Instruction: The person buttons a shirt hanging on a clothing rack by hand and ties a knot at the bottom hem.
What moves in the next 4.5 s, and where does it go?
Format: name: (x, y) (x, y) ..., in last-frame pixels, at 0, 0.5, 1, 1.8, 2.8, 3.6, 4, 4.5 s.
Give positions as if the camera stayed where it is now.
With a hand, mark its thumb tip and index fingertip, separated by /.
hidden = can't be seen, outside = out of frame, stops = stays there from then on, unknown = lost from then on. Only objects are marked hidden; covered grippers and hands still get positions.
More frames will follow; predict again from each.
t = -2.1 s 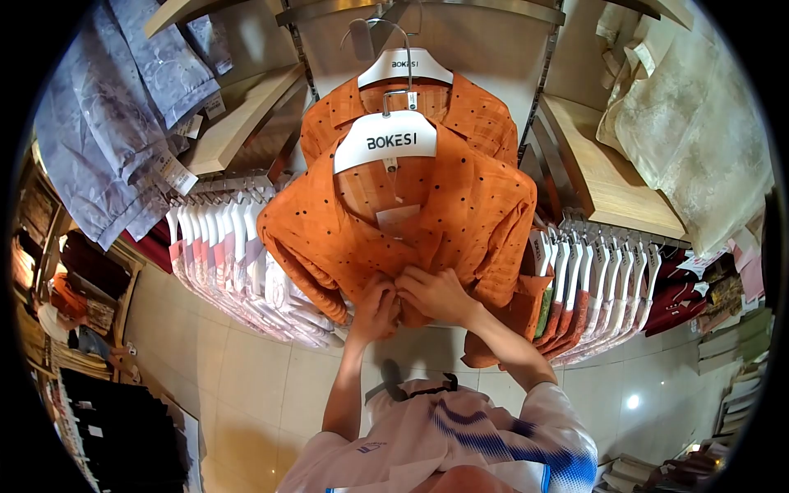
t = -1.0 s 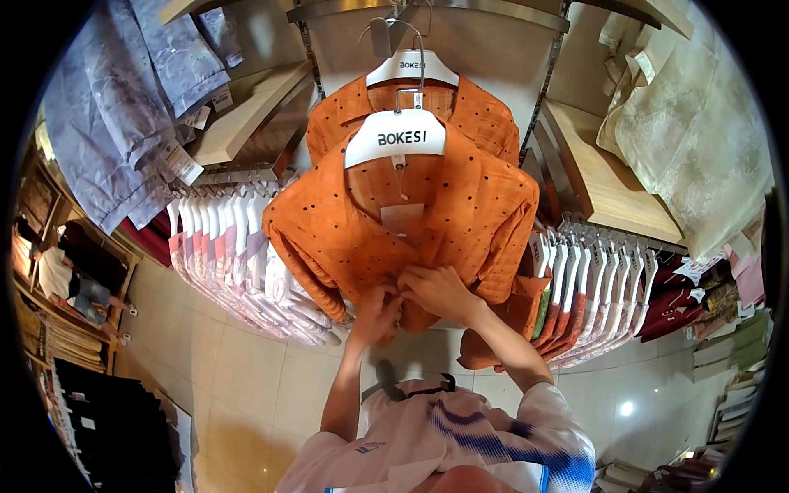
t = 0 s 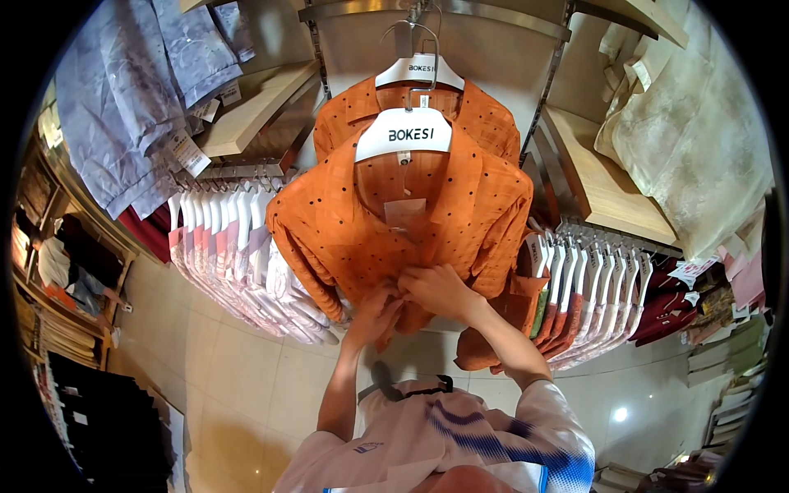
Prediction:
orange polka-dot shirt on white hanger: (402, 229) (400, 231) (400, 233) (400, 235) (404, 239) (407, 248) (399, 240) (399, 228)
left hand: (399, 300)/(399, 293) (394, 297)/(392, 292) (388, 297)/(385, 292) (381, 296)/(381, 290) (387, 327)/(386, 325) (401, 351)/(392, 356) (399, 343)/(393, 343) (399, 326)/(393, 319)
right hand: (409, 296)/(411, 288) (405, 293)/(409, 285) (397, 293)/(400, 288) (399, 300)/(391, 291) (432, 322)/(432, 312) (446, 351)/(442, 342) (420, 346)/(416, 337) (407, 326)/(405, 320)

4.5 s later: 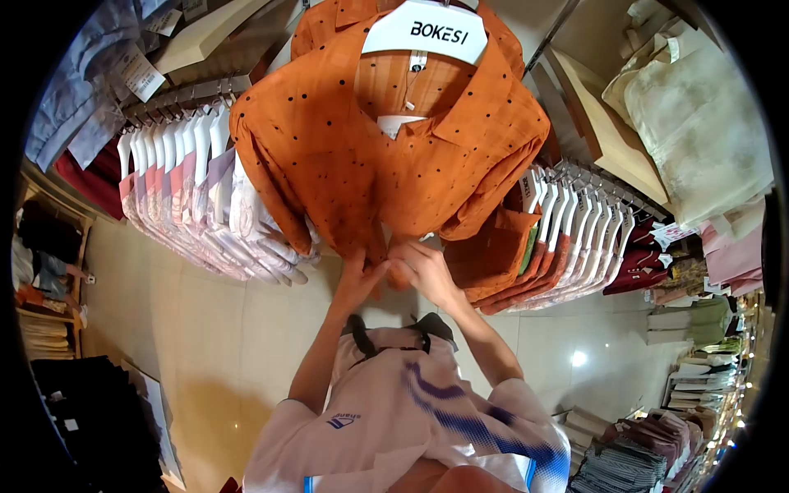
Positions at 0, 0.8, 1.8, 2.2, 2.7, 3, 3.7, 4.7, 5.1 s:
left hand: (388, 261)/(379, 253) (400, 253)/(398, 253) (403, 266)/(402, 265) (405, 270)/(402, 264) (410, 272)/(404, 263) (411, 273)/(406, 261) (403, 259)/(400, 255) (405, 243)/(404, 233) (403, 244)/(406, 237)
right hand: (398, 261)/(396, 255) (418, 262)/(416, 253) (423, 273)/(421, 265) (422, 271)/(421, 261) (420, 268)/(420, 260) (424, 265)/(423, 251) (421, 257)/(422, 251) (415, 240)/(420, 240) (412, 234)/(410, 214)

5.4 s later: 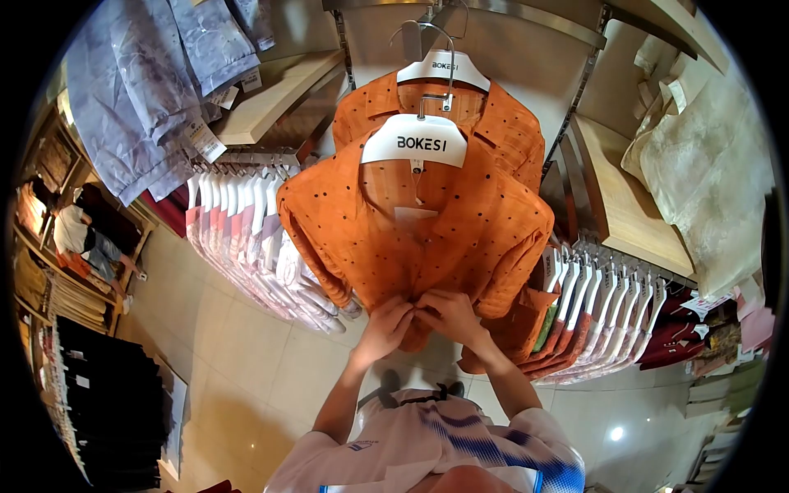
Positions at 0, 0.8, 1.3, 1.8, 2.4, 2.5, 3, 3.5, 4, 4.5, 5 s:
left hand: (411, 314)/(414, 306) (408, 317)/(412, 308) (407, 318)/(410, 307) (411, 318)/(413, 311) (407, 320)/(407, 312) (407, 318)/(407, 312) (405, 321)/(407, 317) (406, 324)/(402, 318) (404, 325)/(403, 321) (404, 330)/(401, 324) (405, 330)/(400, 327)
right hand: (421, 312)/(423, 305) (420, 320)/(420, 312) (421, 323)/(422, 316) (423, 320)/(424, 316) (419, 323)/(419, 318) (419, 323)/(420, 317) (420, 321)/(421, 316) (418, 326)/(419, 319) stops

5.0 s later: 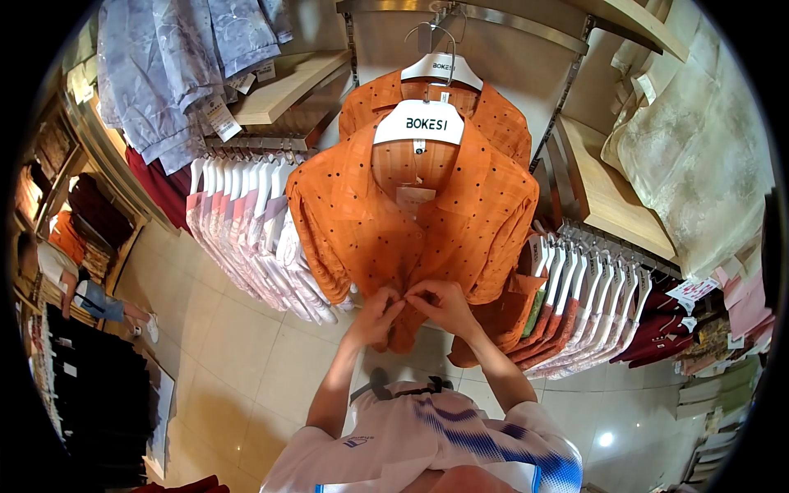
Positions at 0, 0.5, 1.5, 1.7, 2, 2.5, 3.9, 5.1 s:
left hand: (402, 304)/(397, 301) (404, 299)/(400, 295) (398, 304)/(400, 292) (397, 304)/(399, 293) (397, 299)/(397, 288) (398, 305)/(403, 300) (382, 306)/(373, 309) (394, 323)/(390, 321)
right hand: (413, 298)/(411, 293) (415, 295)/(413, 289) (409, 298)/(408, 291) (408, 299)/(407, 292) (408, 298)/(408, 292) (410, 302)/(408, 295) (409, 280)/(408, 272) (491, 183)/(503, 162)

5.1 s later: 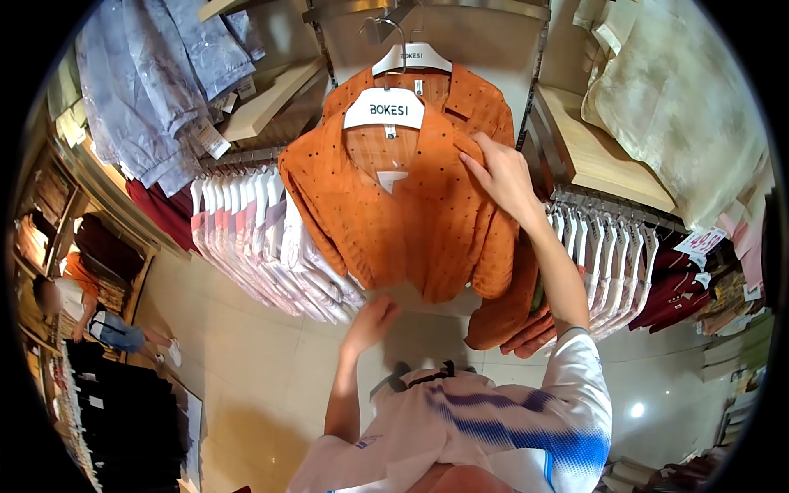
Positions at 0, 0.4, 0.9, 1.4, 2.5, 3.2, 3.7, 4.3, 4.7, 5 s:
orange polka-dot shirt on white hanger: (397, 203) (399, 192) (447, 289) (465, 324) (511, 288) (509, 296) (510, 285) (499, 282) (498, 275) (500, 262)
left hand: (397, 308)/(394, 307) (396, 299)/(394, 298) (430, 281)/(410, 247) (473, 269)/(481, 256) (531, 240)/(535, 226) (524, 239)/(530, 226) (519, 234)/(518, 213) (444, 313)/(440, 312) (394, 339)/(393, 342) (387, 310)/(387, 313)
right hand: (467, 156)/(476, 134) (487, 157)/(500, 147) (527, 300)/(530, 277) (548, 349)/(557, 330) (561, 319)/(572, 287) (552, 303)/(563, 278) (531, 316)/(549, 295) (519, 330)/(522, 331) (484, 355)/(492, 351) (465, 270)/(467, 260)

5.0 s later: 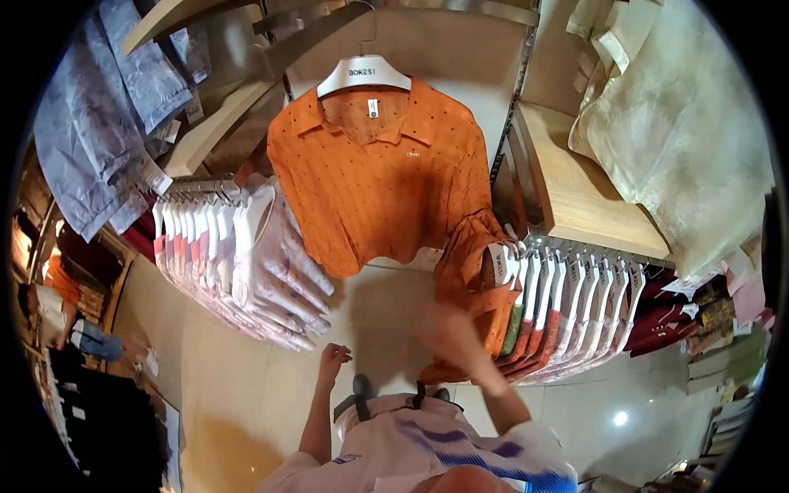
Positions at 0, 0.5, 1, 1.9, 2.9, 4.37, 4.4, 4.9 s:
orange polka-dot shirt with chest logo on white hanger: (380, 179) (369, 179) (370, 167) (360, 255) (366, 219) (374, 245) (374, 246) (365, 243)
left hand: (345, 347)/(345, 349) (298, 319)/(301, 320) (344, 326)/(346, 326) (356, 328)/(363, 328) (339, 243)/(333, 241) (336, 304)/(336, 301) stops
right hand: (417, 327)/(420, 315) (433, 119)/(445, 93) (461, 127)/(470, 112) (457, 206)/(455, 188) (459, 241)/(470, 231) (355, 310)/(355, 299) (354, 311)/(353, 300) (359, 309)/(360, 300)

